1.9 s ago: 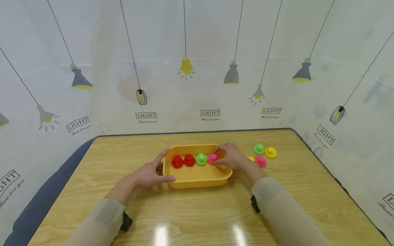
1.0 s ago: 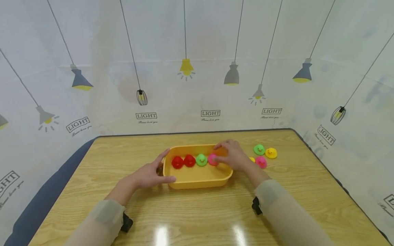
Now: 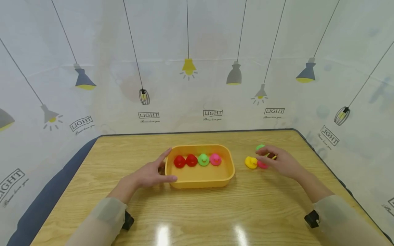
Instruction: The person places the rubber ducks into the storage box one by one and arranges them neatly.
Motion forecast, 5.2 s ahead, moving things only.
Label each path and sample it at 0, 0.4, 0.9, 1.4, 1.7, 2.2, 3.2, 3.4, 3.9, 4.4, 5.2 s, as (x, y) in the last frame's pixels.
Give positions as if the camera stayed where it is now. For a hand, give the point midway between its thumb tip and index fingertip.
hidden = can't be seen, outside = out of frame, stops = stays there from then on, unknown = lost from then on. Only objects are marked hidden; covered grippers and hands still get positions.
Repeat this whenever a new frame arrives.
yellow rubber duck: (272, 154) (272, 154) (272, 154) (274, 153) (273, 153) (273, 153) (261, 152) (249, 153) (216, 161) (192, 166) (179, 172)
right hand: (254, 154) (270, 157) (276, 153) (270, 149) (269, 149) (270, 150) (259, 151) (247, 153) (217, 160) (192, 165) (180, 170)

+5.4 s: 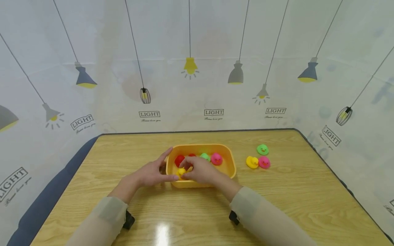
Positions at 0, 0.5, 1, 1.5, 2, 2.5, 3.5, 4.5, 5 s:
right hand: (182, 170) (183, 170) (183, 169) (184, 167) (201, 160) (227, 154) (259, 158) (262, 159) (261, 160)

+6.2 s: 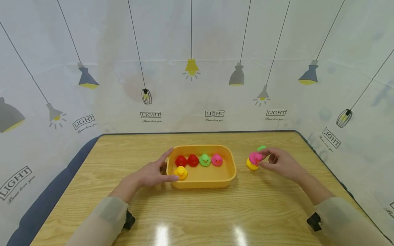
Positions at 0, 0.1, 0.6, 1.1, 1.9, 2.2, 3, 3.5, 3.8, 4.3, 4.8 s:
pink rubber duck: (255, 158) (252, 158) (232, 159) (209, 163) (190, 167) (191, 168) (195, 172) stops
right hand: (255, 158) (252, 158) (232, 158) (211, 163) (191, 167) (192, 167) (195, 169) (195, 170) (196, 170) (196, 169) (198, 165)

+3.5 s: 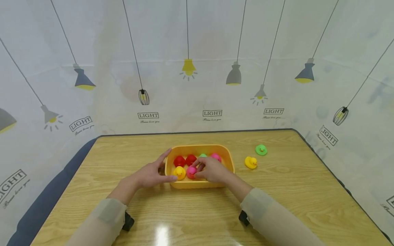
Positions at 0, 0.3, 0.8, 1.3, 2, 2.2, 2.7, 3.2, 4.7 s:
right hand: (194, 170) (194, 170) (194, 169) (196, 165) (224, 156) (234, 154) (254, 155) (255, 160) (246, 156)

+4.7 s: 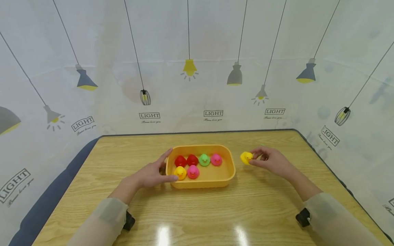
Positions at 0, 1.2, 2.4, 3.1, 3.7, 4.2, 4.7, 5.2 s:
yellow rubber duck: (247, 158) (213, 161) (206, 171) stops
right hand: (247, 156) (215, 160) (208, 168) (208, 169) (208, 169) (208, 167) (217, 160) (245, 159)

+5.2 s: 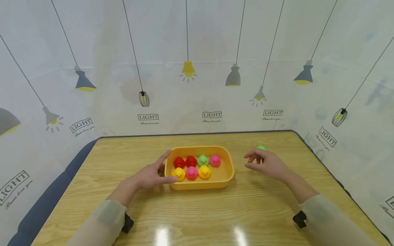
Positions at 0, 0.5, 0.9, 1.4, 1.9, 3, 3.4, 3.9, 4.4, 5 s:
green rubber duck: (260, 148) (260, 148) (260, 148) (260, 150) (259, 150) (241, 156) (232, 157) (220, 163) (216, 169) (217, 172)
right hand: (243, 160) (261, 158) (263, 151) (258, 148) (257, 148) (241, 154) (233, 156) (222, 162) (217, 167) (217, 170)

